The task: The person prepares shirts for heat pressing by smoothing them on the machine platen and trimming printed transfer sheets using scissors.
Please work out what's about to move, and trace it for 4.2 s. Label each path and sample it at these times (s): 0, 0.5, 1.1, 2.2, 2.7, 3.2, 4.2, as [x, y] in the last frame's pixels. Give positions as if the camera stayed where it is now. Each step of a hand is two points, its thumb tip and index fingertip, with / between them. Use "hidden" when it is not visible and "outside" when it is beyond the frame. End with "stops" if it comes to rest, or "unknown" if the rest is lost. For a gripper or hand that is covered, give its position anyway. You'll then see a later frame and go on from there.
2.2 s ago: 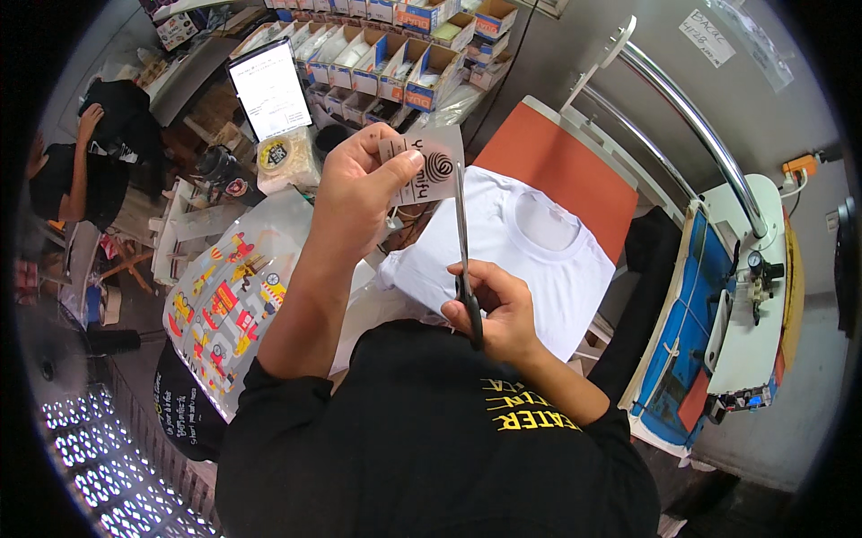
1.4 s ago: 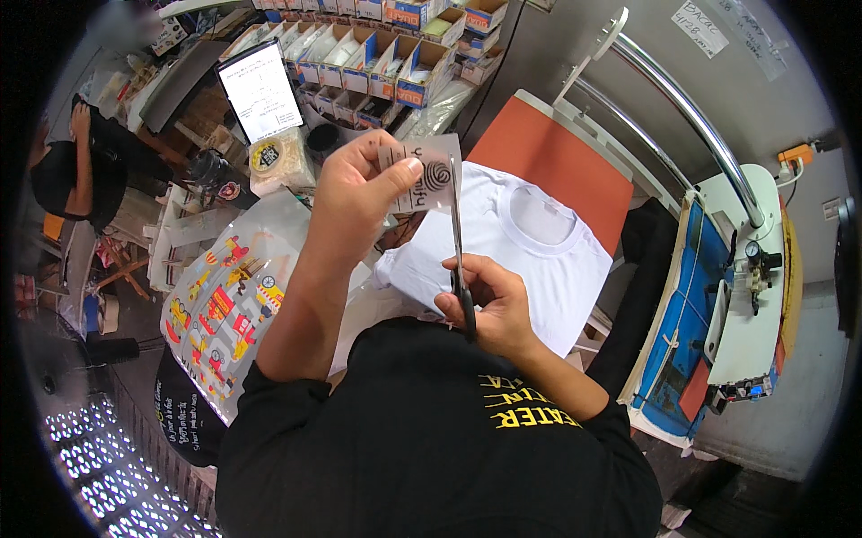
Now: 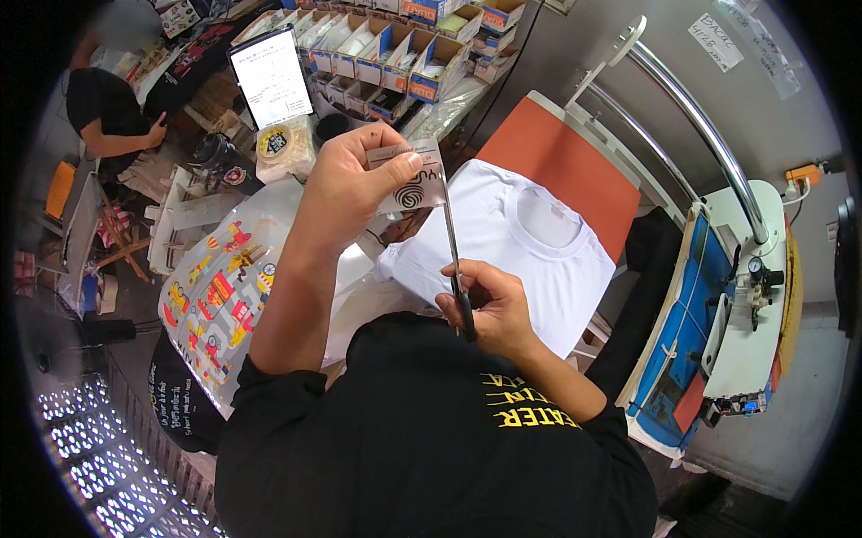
black-handled scissors: [457, 269] [434, 265] hidden hidden hidden hidden hidden
small logo label transfer: [412, 178] [398, 200] [398, 199] [548, 224] stops
blue and white heat press head: [711, 316] [711, 316] [711, 316] [711, 316] [711, 316] [711, 316] [690, 334]
left hand: [417, 161]/[412, 159] [402, 188]/[397, 185] [395, 199]/[393, 190] [527, 242]/[542, 228] [524, 241]/[539, 225] [524, 231]/[539, 223] [523, 228]/[531, 217]
right hand: [438, 302]/[445, 274] [426, 297]/[431, 274] [708, 288]/[721, 259] [556, 231]/[556, 236] [543, 254]/[553, 238] [547, 250]/[555, 240] [699, 382]/[700, 392]

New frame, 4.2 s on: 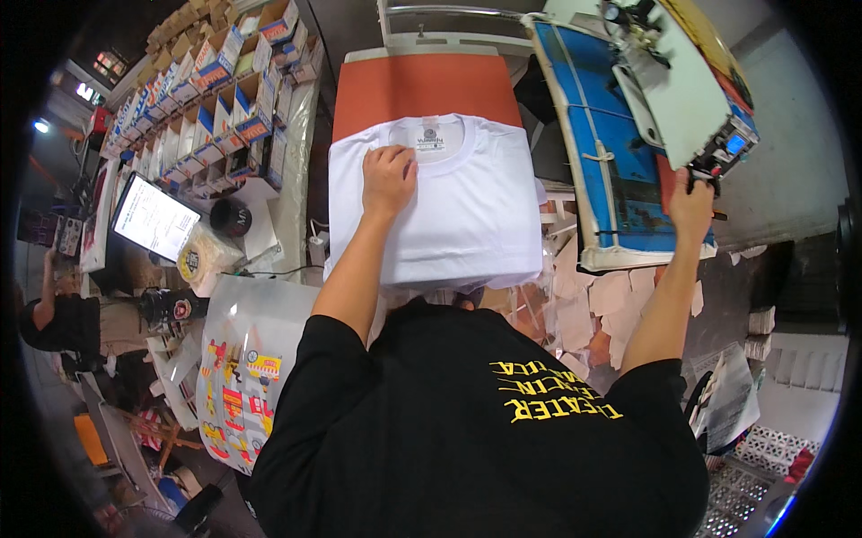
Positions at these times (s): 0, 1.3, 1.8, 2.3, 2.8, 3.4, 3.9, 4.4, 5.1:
black T-shirt with cartoon vendor print: [535, 94] [535, 94] [646, 186] [727, 309] outside [621, 534] outside hidden hidden
blue and white heat press head: [640, 134] [494, 142] [494, 142] [494, 142] [494, 142] [494, 142] [494, 142] [494, 142] [469, 128]
left hand: [412, 165]/[411, 151] [502, 325]/[498, 320] [565, 244]/[568, 255] [622, 435]/[634, 407] outside [657, 460]/[662, 457] [555, 513]/[547, 522] [498, 420]/[497, 418] [439, 387]/[436, 388]
right hand: [681, 168]/[692, 178] [661, 182]/[672, 173] [697, 225]/[687, 222] [814, 135]/[795, 91] unknown

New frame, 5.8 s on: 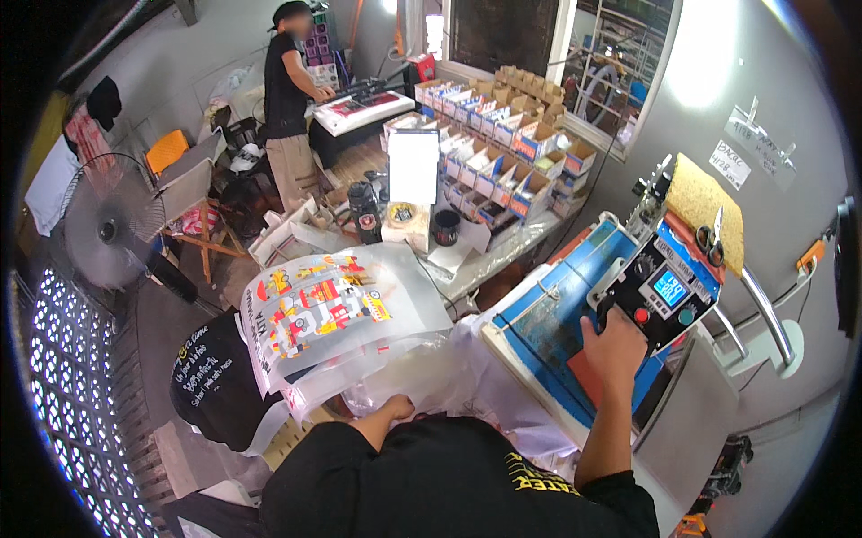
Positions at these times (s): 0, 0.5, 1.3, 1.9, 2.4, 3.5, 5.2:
white T-shirt: [505, 390] [505, 390] [505, 390] [505, 390] [505, 390] [545, 365] [563, 345]
blue and white heat press head: [620, 303] [612, 305] [617, 310] [617, 311] [614, 309] [700, 412] [727, 429]
left hand: [413, 409]/[408, 410] [401, 439]/[394, 436] [406, 449]/[401, 451] [406, 455]/[406, 456] [406, 440]/[401, 437] [584, 295]/[585, 293] [498, 220]/[503, 219]
right hand: [589, 318]/[610, 319] [579, 329]/[601, 320] [583, 322]/[599, 320] [584, 323]/[598, 322] [587, 325]/[600, 324] [714, 446]/[712, 454] [682, 408]/[685, 404]

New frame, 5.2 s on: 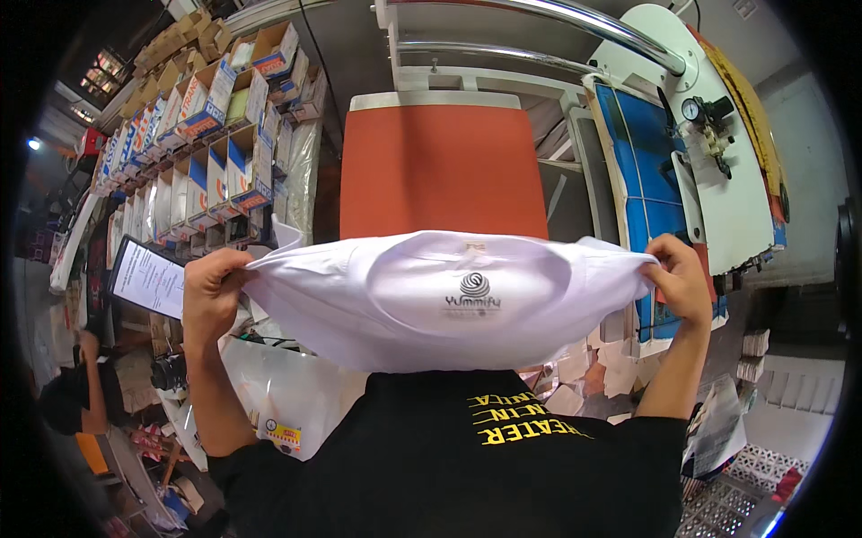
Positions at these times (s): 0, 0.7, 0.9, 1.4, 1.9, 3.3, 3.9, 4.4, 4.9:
white T-shirt: [451, 303] [449, 201] [439, 206] [442, 199] [443, 211] [460, 255] [456, 260] [458, 264] [440, 260]
left hand: [247, 278]/[249, 274] [266, 96]/[267, 91] [308, 98]/[306, 104] [330, 90]/[325, 91] [434, 203]/[432, 170] [294, 307]/[298, 305] [301, 314]/[312, 313] [301, 316]/[306, 314] [302, 309]/[307, 306]
right hand: [649, 272]/[650, 264] [627, 95]/[625, 92] [566, 105]/[561, 104] [542, 95]/[547, 94] [469, 199]/[481, 167] [587, 285]/[578, 281] [587, 292]/[576, 289] [586, 296]/[583, 296] [588, 298]/[585, 294]

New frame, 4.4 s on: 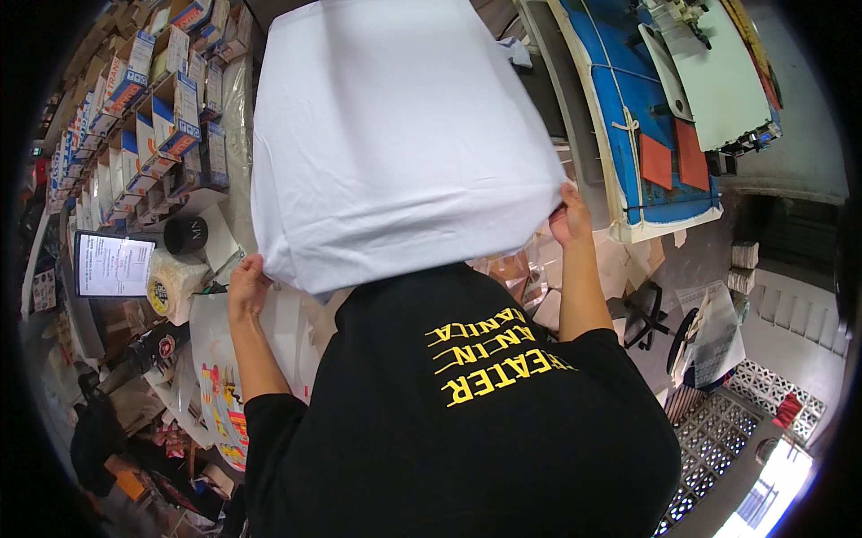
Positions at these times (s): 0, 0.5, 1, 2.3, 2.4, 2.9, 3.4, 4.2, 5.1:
white T-shirt: [401, 155] [391, 155] [393, 153] [377, 127] [380, 133] [377, 131] [388, 129] [384, 146] [394, 135]
large transfer sheet with colorful prints: [229, 383] [229, 383] [229, 383] [229, 383] [229, 383] [229, 383] [229, 383] [229, 383] [266, 360]
left hand: [256, 256]/[261, 253] [256, 249]/[260, 245] [283, 244]/[286, 240] [229, 96]/[241, 90] [230, 96]/[241, 90] [225, 99]/[237, 92] [286, 135]/[303, 138] [258, 266]/[262, 264] [205, 363]/[196, 366]
right hand: [560, 181]/[556, 181] [563, 184]/[559, 180] [526, 181]/[515, 185] [520, 49]/[514, 49] [522, 53]/[509, 55] [522, 51]/[509, 54] [511, 83]/[494, 91] [555, 199]/[547, 194] unknown

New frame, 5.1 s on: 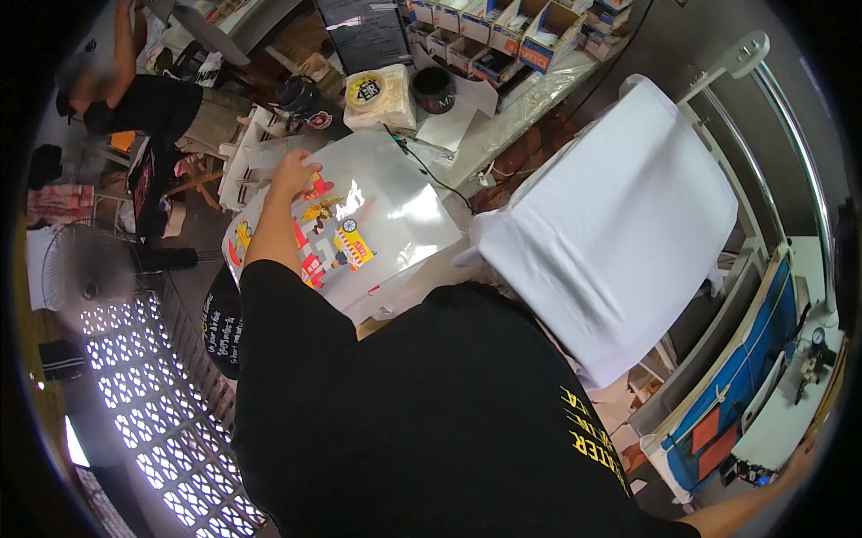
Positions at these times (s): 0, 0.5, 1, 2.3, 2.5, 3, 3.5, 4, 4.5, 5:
black-handled scissors: hidden hidden hidden [610, 351] [584, 347] [592, 326] [606, 316] [629, 295] [663, 253] [693, 292]
large transfer sheet with colorful prints: [343, 222] [307, 173] [563, 159] [614, 185] [618, 195] [614, 208] [613, 212] [602, 222] [595, 221] [598, 198]
left hand: [316, 166]/[306, 157] [267, 72]/[260, 71] [626, 275]/[635, 249] [607, 245]/[622, 213] [603, 248]/[623, 221] [606, 290]/[620, 286] [607, 297]/[614, 300] [595, 312]/[602, 316] [575, 315]/[586, 311] [567, 214]/[588, 206]

